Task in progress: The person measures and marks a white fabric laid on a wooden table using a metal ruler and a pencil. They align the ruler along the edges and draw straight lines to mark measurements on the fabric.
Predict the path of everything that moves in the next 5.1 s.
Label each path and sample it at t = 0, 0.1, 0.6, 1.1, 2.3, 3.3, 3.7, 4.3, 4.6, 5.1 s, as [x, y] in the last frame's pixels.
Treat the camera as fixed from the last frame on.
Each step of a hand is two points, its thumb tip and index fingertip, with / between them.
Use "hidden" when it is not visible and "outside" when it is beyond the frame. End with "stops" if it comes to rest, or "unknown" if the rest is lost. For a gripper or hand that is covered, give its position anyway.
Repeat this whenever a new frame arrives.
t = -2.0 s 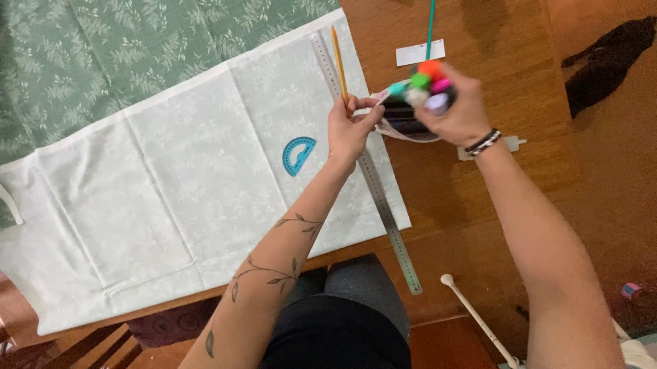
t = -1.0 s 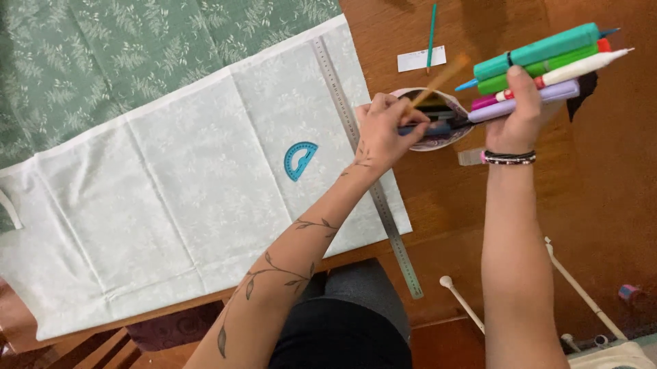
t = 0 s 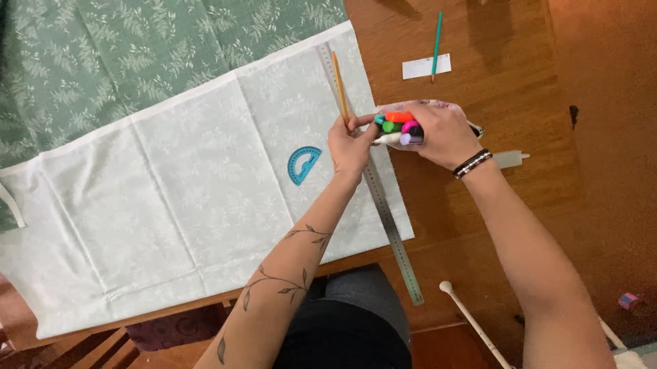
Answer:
yellow pencil: [341, 90] [339, 92] [334, 113] [351, 90] [368, 80] [362, 76] [382, 65] [468, 15] [434, 17] [368, 164]
bunch of colored markers and pens: [398, 127] [397, 129] [400, 129] [425, 122] [433, 112] [417, 125] [431, 120] [533, 65] [516, 57] [516, 57]
pink floral pencil case: [429, 121] [428, 122] [430, 124] [423, 127] [421, 126] [425, 122] [431, 119] [517, 72] [502, 62] [502, 62]
left hand: [377, 122]/[354, 128] [377, 122]/[356, 129] [373, 125]/[354, 132] [398, 118]/[366, 122] [390, 120]/[366, 120] [378, 125]/[365, 124] [387, 121]/[373, 115] [487, 31]/[475, 25] [459, 46]/[446, 48] [367, 192]/[371, 201]
right hand: [390, 146]/[401, 112] [401, 143]/[403, 118] [420, 141]/[402, 124] [431, 132]/[423, 116] [426, 125]/[424, 111] [436, 140]/[436, 115] [488, 132]/[478, 111] [565, 117]/[574, 103] [542, 134]/[566, 113] [366, 173]/[380, 145]

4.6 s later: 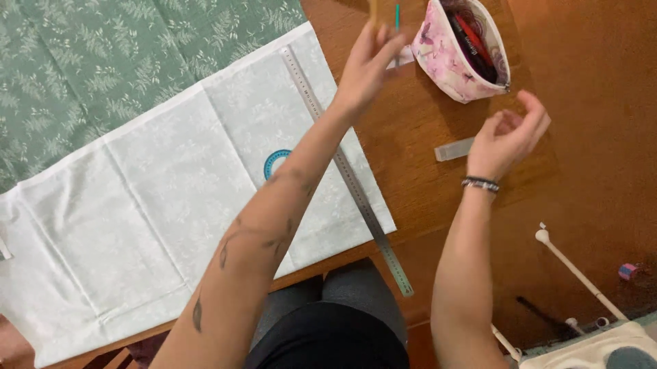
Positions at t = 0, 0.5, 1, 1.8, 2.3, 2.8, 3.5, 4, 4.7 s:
yellow pencil: [374, 12] [334, 164] [332, 181] [269, 139] outside [413, 182] [427, 226] stops
blue protractor: [277, 163] [277, 163] [277, 163] [281, 152] [481, 33] hidden hidden hidden hidden
left hand: [402, 38]/[391, 42] [338, 192]/[343, 200] [306, 238]/[306, 239] [283, 226]/[264, 200] [298, 262]/[287, 233] [330, 167]/[315, 128] [339, 149]/[313, 100] stops
right hand: [499, 117]/[517, 95] [331, 173]/[343, 144] [335, 178]/[340, 170] [277, 170]/[287, 154] [478, 42]/[503, 39] [383, 188]/[396, 200] [389, 234]/[417, 236] [387, 236]/[415, 238] [386, 240]/[416, 239]

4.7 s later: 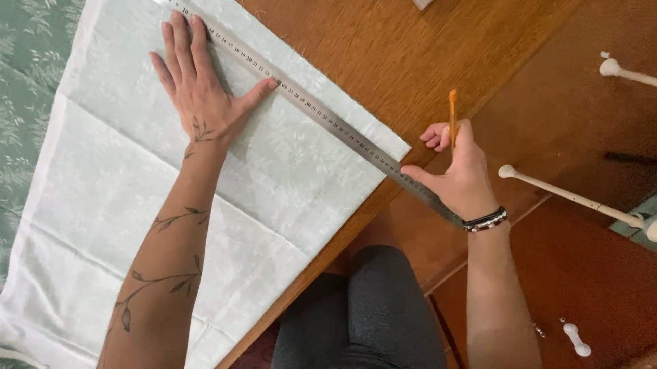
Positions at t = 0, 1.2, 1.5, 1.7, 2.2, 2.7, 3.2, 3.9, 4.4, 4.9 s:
yellow pencil: [453, 121] [449, 116] [446, 119] [445, 118] [443, 119] [443, 119] [444, 117] [445, 117] [407, 119] [436, 101]
long metal ruler: [308, 105] [317, 112] [318, 114] [318, 113] [320, 114] [321, 112] [319, 111] [318, 111] [311, 109] [308, 109]
right hand: [401, 170]/[442, 147] [399, 171]/[440, 145] [401, 173]/[440, 148] [402, 173]/[441, 149] [402, 172]/[439, 150] [402, 172]/[440, 149] [400, 172]/[439, 148] [400, 173]/[441, 147] [370, 182]/[415, 147] [392, 153]/[431, 137]

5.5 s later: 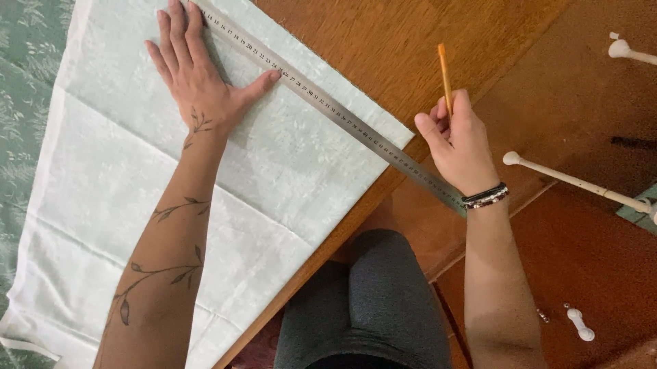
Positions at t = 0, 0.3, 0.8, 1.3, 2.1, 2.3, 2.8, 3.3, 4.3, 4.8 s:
yellow pencil: [447, 82] [441, 85] [438, 85] [440, 85] [443, 77] [468, 59] outside outside outside outside
long metal ruler: [312, 94] [311, 93] [311, 93] [312, 92] [319, 98] [307, 88] [267, 82] [263, 68] stops
left hand: [282, 70]/[191, 4] [282, 71]/[190, 4] [282, 71]/[190, 5] [281, 70]/[190, 6] [283, 72]/[189, 6] [279, 72]/[187, 5] [273, 92]/[188, 20] [253, 97]/[186, 28] [247, 97]/[172, 20] [253, 93]/[175, 18]
right hand: [418, 116]/[440, 119] [399, 140]/[436, 121] [399, 140]/[437, 121] [400, 140]/[436, 121] [440, 96]/[434, 118] [452, 69]/[435, 91] outside outside outside outside

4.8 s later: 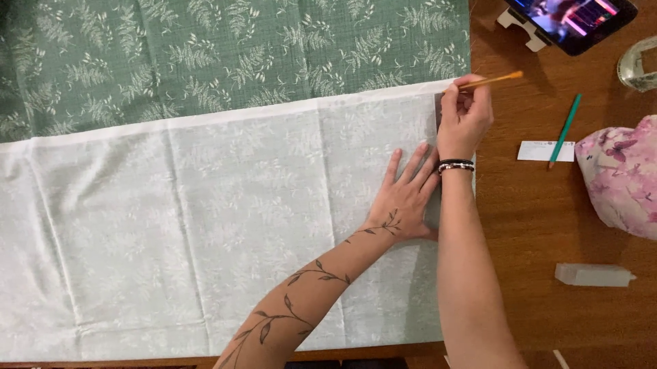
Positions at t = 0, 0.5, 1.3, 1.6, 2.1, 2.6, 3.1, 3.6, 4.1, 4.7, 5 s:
yellow pencil: [485, 82] [536, 156] [498, 341] [565, 274] [596, 182] [588, 183] [591, 181] [588, 181] [594, 180] [588, 181] [597, 182]
long metal ruler: [435, 213] [445, 215] [442, 232] [440, 233] [433, 236] stops
left hand: [435, 237]/[443, 166] [443, 240]/[449, 162] [453, 234]/[449, 165] [462, 220]/[456, 165] [523, 176]/[548, 155] [522, 171]/[549, 149] [519, 175]/[547, 152] stops
right hand: [455, 86]/[457, 84] [512, 134]/[516, 132] [504, 315]/[493, 295] [548, 249]/[560, 249] [569, 160]/[574, 166] [562, 161]/[565, 165] [568, 159]/[569, 160] [565, 158]/[566, 160] [567, 161]/[570, 161] [561, 159]/[564, 160] [572, 161]/[574, 162]

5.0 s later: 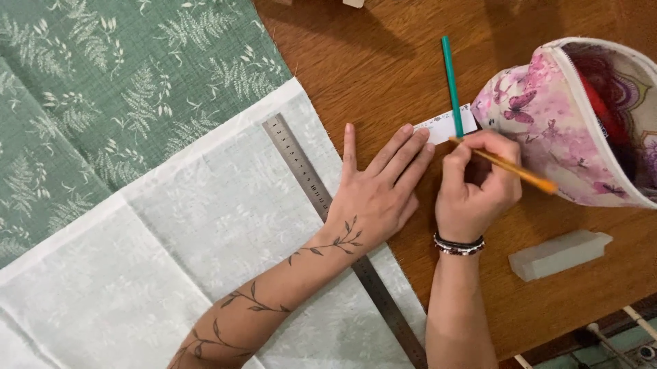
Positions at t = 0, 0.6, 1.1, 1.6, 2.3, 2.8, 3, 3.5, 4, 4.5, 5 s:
yellow pencil: [503, 164] [506, 167] outside [532, 170] [496, 163] [512, 184] [520, 187] [486, 314] outside outside outside
long metal ruler: [359, 263] [359, 263] [359, 263] [359, 263] [359, 263] [359, 263] [359, 263] [366, 266] [369, 248] [372, 241] [372, 238]
left hand: [409, 185]/[433, 142] [412, 184]/[436, 143] [431, 188]/[442, 151] [438, 183]/[452, 145] [428, 182]/[440, 141] [428, 180]/[439, 145] [431, 180]/[440, 139] [327, 211]/[320, 179] [365, 275]/[313, 203] [368, 273]/[316, 207] [368, 271]/[318, 200]
right hand: [464, 141]/[466, 144] [463, 142]/[465, 144] outside [496, 154]/[505, 156] [464, 139]/[462, 144] [472, 150]/[480, 157] [482, 159]/[489, 164] [488, 289]/[485, 269] outside outside outside

